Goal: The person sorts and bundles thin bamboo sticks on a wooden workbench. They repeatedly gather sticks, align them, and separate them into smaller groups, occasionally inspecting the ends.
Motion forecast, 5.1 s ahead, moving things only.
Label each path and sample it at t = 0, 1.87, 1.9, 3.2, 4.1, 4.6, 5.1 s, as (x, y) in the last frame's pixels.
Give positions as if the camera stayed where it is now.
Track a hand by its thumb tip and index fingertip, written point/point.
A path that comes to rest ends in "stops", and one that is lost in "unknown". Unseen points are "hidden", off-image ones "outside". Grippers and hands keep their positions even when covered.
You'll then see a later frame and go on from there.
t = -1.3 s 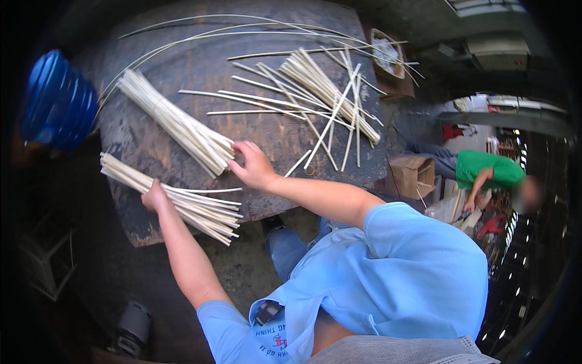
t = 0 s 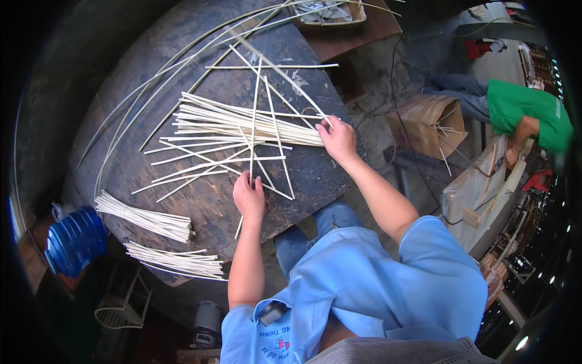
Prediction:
large bundle of long bamboo sticks: (250, 125) (250, 125) (250, 125) (250, 125) (245, 117) (268, 88) (200, 212)
pair of bamboo sticks: hidden (203, 162) (204, 162) (204, 152) (259, 77) hidden hidden
single bamboo stick: hidden hidden hidden (182, 173) (249, 126) (209, 185) hidden
left hand: (258, 177)/(249, 173) (249, 177)/(248, 182) (249, 178)/(249, 183) (194, 161)/(204, 162) (272, 153)/(277, 152) (231, 200)/(236, 197) (215, 222)/(214, 214)
right hand: (318, 127)/(324, 124) (277, 148)/(278, 144) (274, 161)/(275, 158) (268, 168)/(269, 169) (302, 136)/(302, 126) (325, 134)/(328, 120) (260, 236)/(262, 222)

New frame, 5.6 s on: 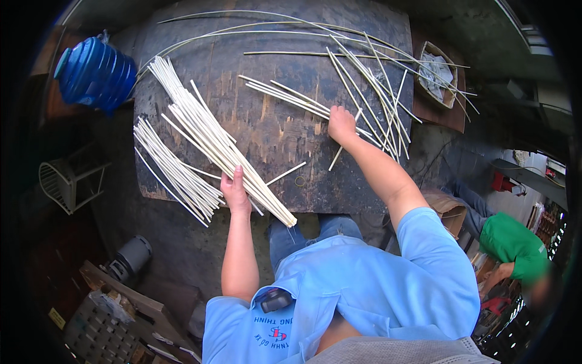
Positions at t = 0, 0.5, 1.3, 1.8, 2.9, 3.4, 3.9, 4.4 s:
large bundle of long bamboo sticks: (229, 157) (244, 130) (273, 128) (221, 132) (220, 180) (257, 144) (266, 158) (231, 147)
small bunch of bamboo sticks: (309, 105) (338, 45) (334, 114) (326, 70) hidden hidden hidden hidden
left hand: (237, 166)/(235, 161) (262, 149)/(252, 140) (298, 144)/(280, 123) (225, 136)/(211, 126) (199, 171)/(205, 165) (233, 142)/(248, 142) (264, 137)/(263, 134) (236, 128)/(234, 127)
right hand: (330, 120)/(333, 113) (340, 88)/(340, 89) (314, 135)/(307, 114) (318, 84)/(324, 93) (333, 143)/(340, 129) (284, 197)/(290, 191) (278, 192)/(287, 198) (312, 218)/(306, 212)

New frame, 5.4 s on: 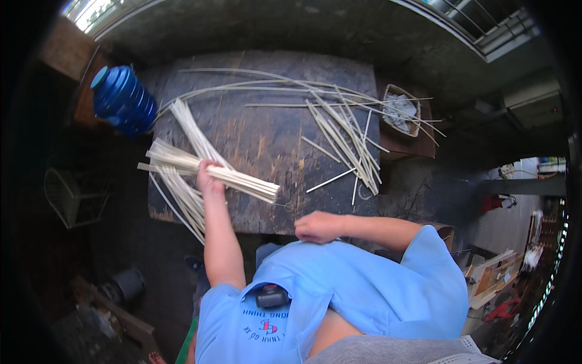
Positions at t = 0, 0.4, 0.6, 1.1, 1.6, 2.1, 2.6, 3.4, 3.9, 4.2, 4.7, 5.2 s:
large bundle of long bamboo sticks: (214, 173) (222, 181) (237, 175) (273, 164) (270, 160) (269, 158) (265, 156) (267, 158) (268, 156) (269, 156) (276, 157) (275, 157)
thin bunch of long bamboo sticks: hidden hidden hidden hidden (292, 153) (303, 154) (304, 155) (301, 152) (303, 149) (305, 150) (314, 147) (308, 155)
left hand: (207, 156)/(209, 159) (228, 173)/(226, 169) (251, 179)/(249, 173) (274, 173)/(279, 169) (282, 172)/(280, 165) (281, 171)/(282, 168) (278, 167)/(275, 163) (278, 167)/(277, 159) (279, 168)/(277, 160) (280, 168)/(278, 162) (286, 170)/(282, 163) (283, 165)/(284, 161)
right hand: (305, 237)/(305, 234) (304, 176)/(305, 177) (273, 164)/(273, 169) (279, 149)/(274, 161) (287, 147)/(285, 152) (306, 138)/(293, 146) (308, 133)/(290, 139) (302, 133)/(284, 135) (303, 130)/(287, 134) (307, 129)/(290, 134) (300, 134)/(296, 136) (300, 133)/(299, 136)

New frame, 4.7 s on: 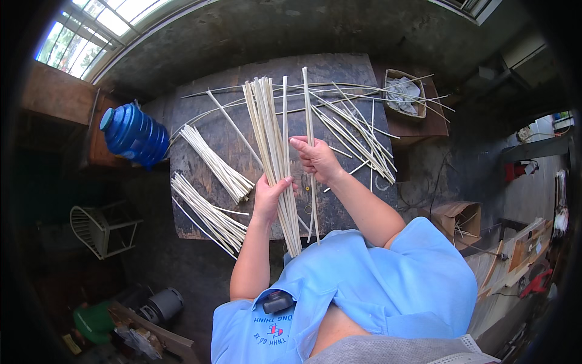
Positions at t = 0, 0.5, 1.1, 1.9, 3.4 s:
right hand: (295, 141)/(292, 143) (295, 140)/(296, 142) (293, 142)/(294, 145) (287, 150)/(288, 152) (291, 153)/(293, 153)

